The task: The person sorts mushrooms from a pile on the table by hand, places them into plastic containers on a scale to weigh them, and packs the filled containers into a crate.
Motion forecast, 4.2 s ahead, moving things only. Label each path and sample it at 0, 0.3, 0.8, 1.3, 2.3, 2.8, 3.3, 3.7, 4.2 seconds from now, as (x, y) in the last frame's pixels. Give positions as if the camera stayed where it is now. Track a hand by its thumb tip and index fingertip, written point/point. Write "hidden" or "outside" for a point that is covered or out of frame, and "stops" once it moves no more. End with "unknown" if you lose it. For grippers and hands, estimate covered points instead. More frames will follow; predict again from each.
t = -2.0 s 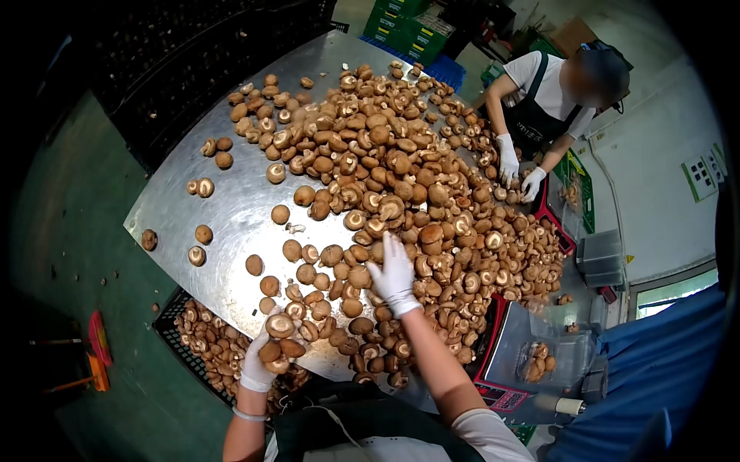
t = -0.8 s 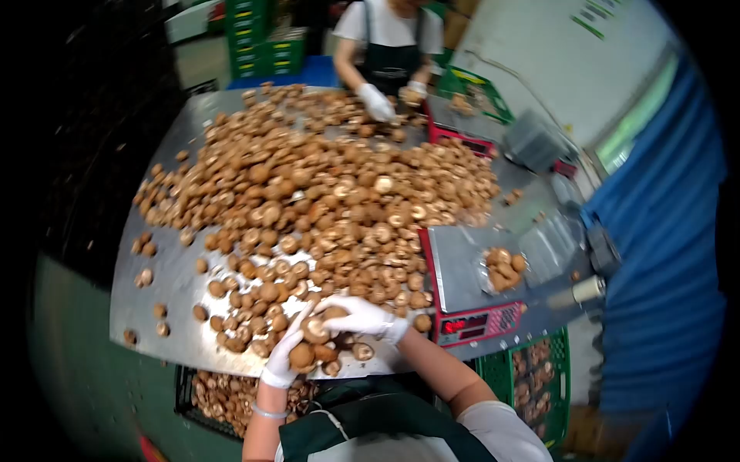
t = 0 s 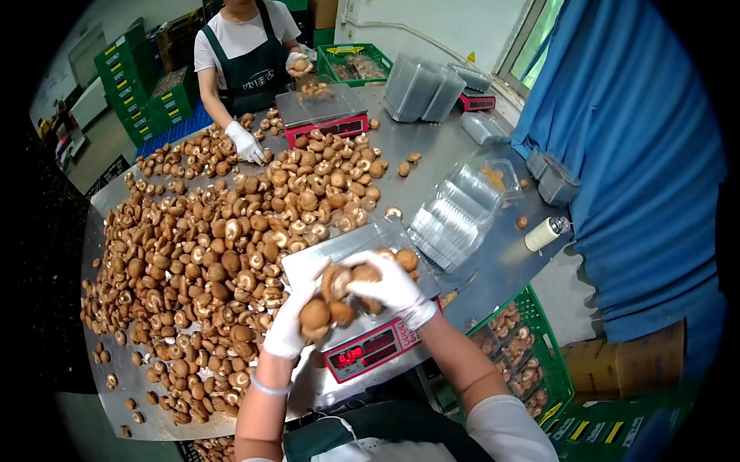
clear plastic clamshell container: (393, 270) (393, 270) (393, 270) (386, 275) (429, 293) (523, 408) hidden hidden hidden
handful of shiitake mushrooms: (325, 310) (364, 282) (294, 350) (349, 362) (402, 339) (429, 326) (356, 350) (313, 389) (310, 357)
small bunch of shiitake mushrooms: (368, 283) (390, 268) (382, 277) (382, 277) (453, 292) (531, 400) hidden hidden hidden
left hand: (313, 286)/(327, 267) (377, 274)/(365, 253) (260, 334)/(281, 316) (342, 340)/(360, 345) (409, 336)/(409, 335) (428, 293)/(445, 301) (339, 336)/(359, 322) (302, 391)/(294, 370) (319, 374)/(304, 338)
right hand: (348, 290)/(344, 270) (392, 290)/(391, 245) (437, 231)/(429, 215) (407, 192)/(387, 196) (485, 302)/(482, 307) (550, 387)/(552, 385) (469, 246)/(470, 237) (459, 238)/(471, 240) (472, 242)/(477, 236)

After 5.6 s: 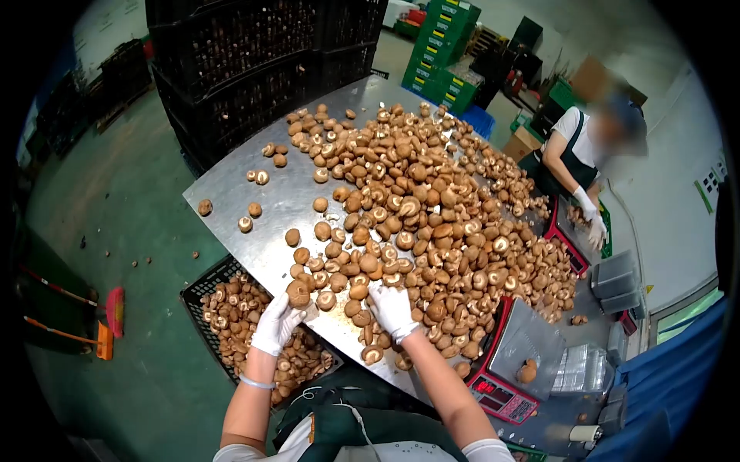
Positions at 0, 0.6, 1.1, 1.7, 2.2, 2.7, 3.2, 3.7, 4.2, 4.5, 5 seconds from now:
few brown shiitake mushrooms: (298, 293) (315, 296) (328, 298) (326, 290) (362, 306) (523, 334) (534, 369) stops
handful of brown mushrooms: hidden hidden hidden hidden hidden hidden hidden (344, 338) (361, 350) (362, 342) (318, 350)
pair of brown mushrooms: hidden hidden hidden hidden hidden hidden hidden (433, 358) (391, 339) (394, 336) (340, 340)
left hand: (285, 297)/(295, 289) (313, 322)/(308, 302) (319, 293)/(327, 286) (314, 287)/(321, 278) (352, 300)/(350, 291) (313, 276)/(312, 275) (289, 294)/(286, 286) (343, 336)/(346, 333) (361, 342)/(367, 336) (356, 335)/(364, 330) (314, 343)/(322, 340)
right hand: (374, 306)/(373, 290) (390, 285)/(380, 290) (369, 256)/(370, 248) (347, 270)/(351, 248) (354, 313)/(360, 283) (512, 334)/(529, 321) (489, 347)/(494, 336) (427, 364)/(429, 349) (384, 346)/(395, 327) (402, 331)/(396, 321) (336, 347)/(335, 335)

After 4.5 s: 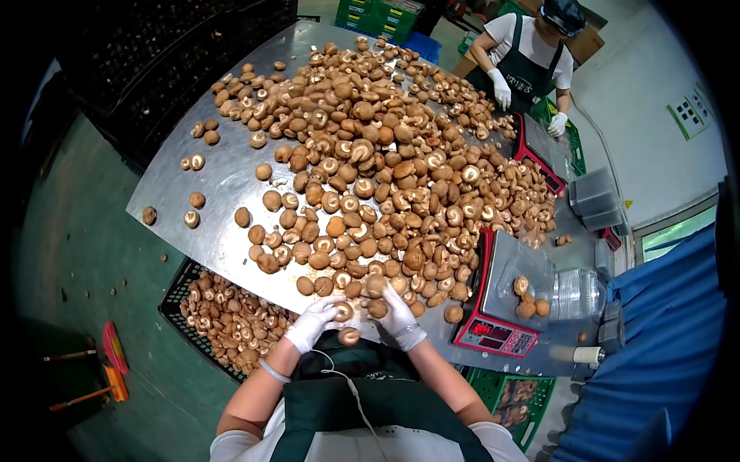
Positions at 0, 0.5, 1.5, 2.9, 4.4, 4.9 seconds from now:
handful of brown mushrooms: (343, 312) (301, 330) (279, 311) (248, 315) (317, 287) (342, 290)
pair of brown mushrooms: (376, 296) (320, 316) hidden hidden hidden hidden
left hand: (335, 306)/(342, 298) (295, 325)/(303, 319) (269, 291)/(284, 285) (217, 296)/(255, 293) (314, 270)/(314, 252) (340, 259)/(353, 256)
right hand: (382, 290)/(374, 279) (317, 325)/(314, 311) (307, 243)/(306, 221) (323, 211)/(325, 189) (317, 280)/(310, 265) (356, 268)/(331, 269)

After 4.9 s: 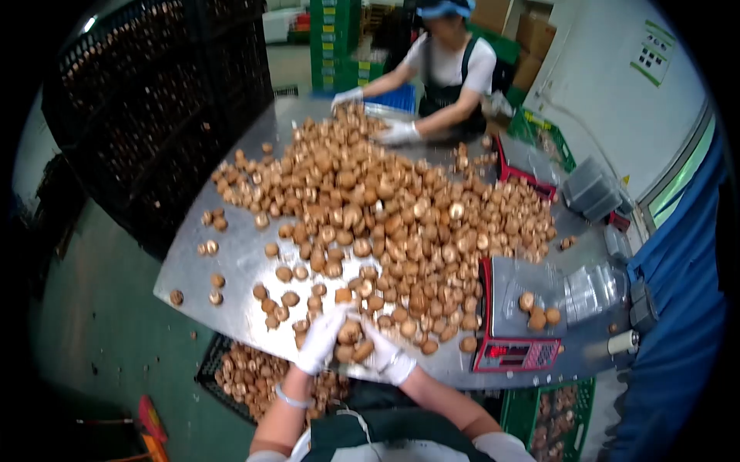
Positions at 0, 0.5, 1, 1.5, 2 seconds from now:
handful of brown mushrooms: (351, 341) (356, 337) (349, 333) (345, 335) (333, 344)
left hand: (343, 314)/(355, 310) (342, 333)/(342, 324) (336, 344)/(337, 336) (312, 348)/(307, 344) (321, 359)/(311, 333)
right hand: (362, 320)/(341, 324) (362, 325)/(349, 316) (346, 326)/(345, 313) stops

